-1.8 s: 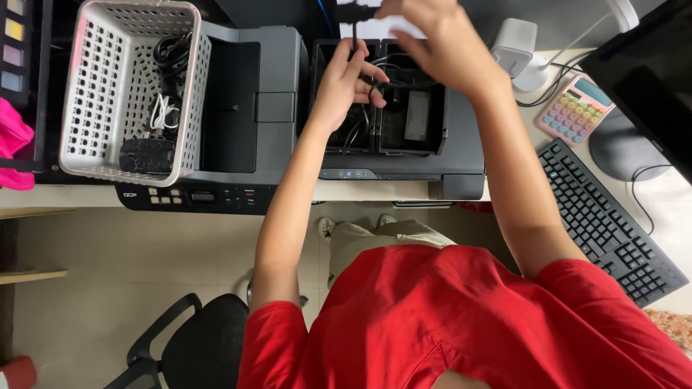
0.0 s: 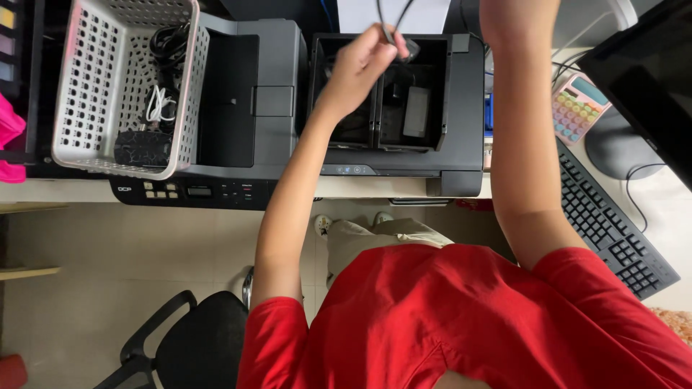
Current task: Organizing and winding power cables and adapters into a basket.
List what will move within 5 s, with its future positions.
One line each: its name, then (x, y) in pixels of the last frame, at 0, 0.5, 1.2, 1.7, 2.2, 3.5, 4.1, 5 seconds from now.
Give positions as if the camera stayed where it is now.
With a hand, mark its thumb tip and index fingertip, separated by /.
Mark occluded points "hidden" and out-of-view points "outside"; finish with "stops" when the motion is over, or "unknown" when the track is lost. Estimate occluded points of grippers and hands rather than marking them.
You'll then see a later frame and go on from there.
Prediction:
thick black power cord: (394, 39) (329, 53) (370, 68) (318, 99) (344, 119) (324, 86) (297, 79) (331, 83)
left hand: (394, 49)/(401, 45) (304, 27)/(318, 25) (352, 103)/(366, 116) (270, 82)/(272, 73) (345, 115)/(350, 105) (302, 125)/(338, 120) (304, 78)/(328, 72) (349, 83)/(351, 91)
right hand: outside/(492, 1) outside/(448, 14) (384, 37)/(371, 30) (342, 116)/(361, 109) (370, 133)/(387, 113) (351, 50)/(364, 45) (341, 102)/(356, 82) (378, 148)/(379, 143)

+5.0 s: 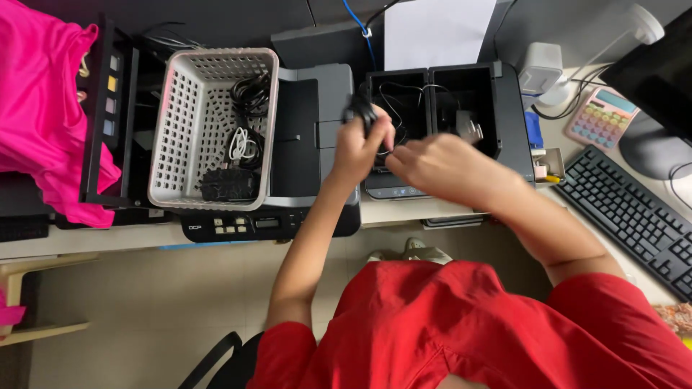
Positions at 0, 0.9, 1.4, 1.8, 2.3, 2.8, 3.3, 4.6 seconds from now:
thick black power cord: (364, 117) (405, 150) (422, 150) (433, 134) (435, 137) (432, 132) (417, 130) (379, 153)
left hand: (380, 116)/(380, 123) (416, 146)/(408, 139) (411, 131)/(411, 144) (431, 126)/(421, 130) (434, 125)/(418, 116) (436, 121)/(415, 111) (432, 125)/(403, 118) (385, 147)/(373, 142)
right hand: (410, 169)/(411, 164) (414, 143)/(424, 121) (441, 117)/(433, 101) (430, 148)/(437, 106) (444, 135)/(438, 117) (436, 141)/(442, 140) (432, 137)/(430, 130) (402, 153)/(397, 151)

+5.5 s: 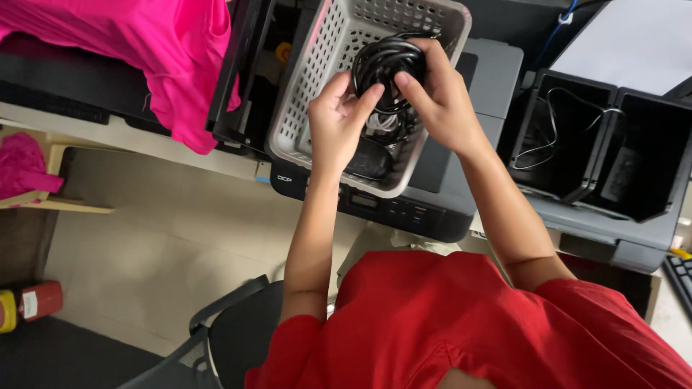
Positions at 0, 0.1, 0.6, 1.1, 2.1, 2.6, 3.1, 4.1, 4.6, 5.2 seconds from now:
thick black power cord: (388, 71) (377, 64) (376, 45) (386, 4) (384, 21) outside stops
black power adapter brick with thin cable: (620, 175) (620, 175) (620, 175) (620, 175) (620, 175) (620, 175) (620, 175) (649, 166) (639, 148) (603, 152)
left hand: (377, 88)/(372, 73) (366, 84)/(366, 77) (349, 45)/(369, 48) (382, 24)/outside (382, 51)/(378, 15) (516, 153)/(519, 124) (532, 154)/(546, 132) (655, 103)/(659, 96) (610, 121)/(600, 122) (567, 79)/(571, 64)
right hand: (399, 77)/(401, 51) (390, 68)/(391, 49) (385, 54)/(386, 33) (390, 6)/outside (397, 50)/(387, 12) (534, 115)/(533, 101) (541, 150)/(539, 147) (673, 111)/outside outside (626, 130)/(622, 121)

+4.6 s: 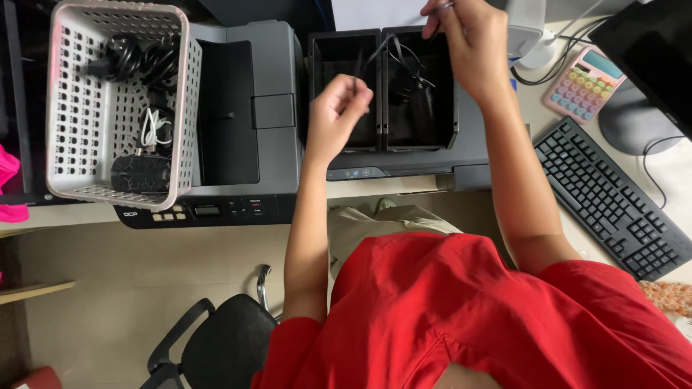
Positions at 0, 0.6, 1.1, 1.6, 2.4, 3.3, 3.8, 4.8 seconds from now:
black power adapter brick with thin cable: (422, 106) (426, 109) (431, 110) (427, 103) (385, 130) (337, 107) (289, 74) (360, 91)
left hand: (372, 96)/(369, 98) (327, 69)/(327, 53) (401, 95)/(406, 92) (443, 113)/(402, 75) (393, 126)/(395, 97) (333, 89)/(337, 68) (245, 72)/(272, 47) (376, 105)/(356, 60)
right hand: (445, 5)/(432, 7) (443, 80)/(437, 73) (461, 72)/(459, 76) (441, 85)/(444, 83) (402, 91)/(387, 87) (363, 94)/(367, 83) (377, 108)/(382, 104) (393, 69)/(403, 64)

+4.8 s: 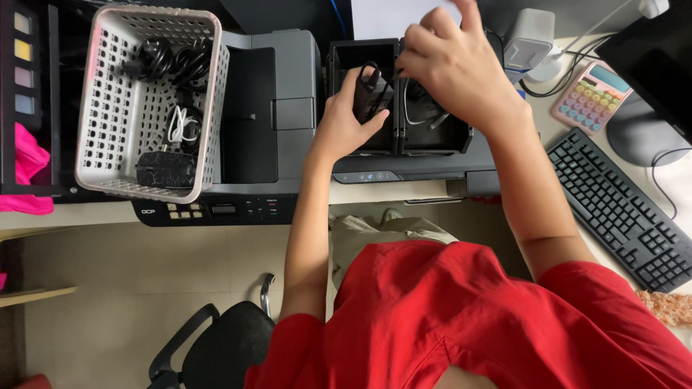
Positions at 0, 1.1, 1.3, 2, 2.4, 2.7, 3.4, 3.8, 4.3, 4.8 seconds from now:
black power adapter brick with thin cable: (371, 97) (328, 77) (364, 87) (378, 119) (335, 79) (317, 86) (386, 122) (359, 104) (315, 90) (353, 92)
left hand: (387, 111)/(369, 67) (318, 60)/(313, 52) (374, 84)/(352, 66) (386, 122)/(393, 89) (307, 65)/(341, 63) (306, 71)/(290, 63) (402, 139)/(387, 103) (358, 97)/(340, 67) (282, 75)/(313, 72) (360, 87)/(332, 71)
right hand: (406, 76)/(415, 72) (401, 144)/(401, 138) (412, 115)/(407, 109) (390, 76)/(404, 71) (380, 122)/(386, 118) (404, 137)/(406, 130) (400, 95)/(421, 75) (370, 84)/(382, 82) (378, 138)/(394, 134) (406, 128)/(422, 117)

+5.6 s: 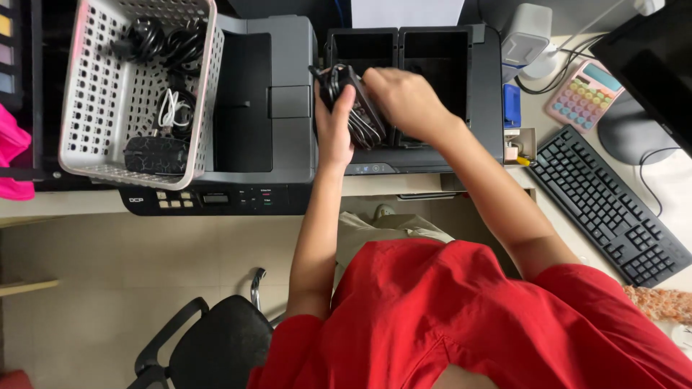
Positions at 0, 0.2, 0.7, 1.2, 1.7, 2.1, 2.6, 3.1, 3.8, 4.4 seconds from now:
black power adapter brick with thin cable: (353, 105) (339, 105) (316, 99) (366, 123) (337, 121) (287, 125) (205, 140) (153, 143) (158, 145) (148, 136)
left hand: (351, 92)/(344, 73) (320, 82)/(336, 66) (309, 79)/(290, 65) (389, 123)/(370, 91) (363, 116)/(329, 97) (297, 129)/(264, 89) (210, 137)/(189, 106) (140, 137)/(131, 103) (177, 151)/(143, 111) (155, 145)/(139, 107)
right hand: (367, 90)/(379, 86) (373, 110)/(374, 102) (397, 165)/(380, 154) (374, 121)/(379, 95) (353, 117)/(357, 100) (313, 101)/(312, 79) (236, 119)/(204, 115) (198, 154)/(188, 147) (179, 139)/(155, 128) (176, 147)/(157, 143)

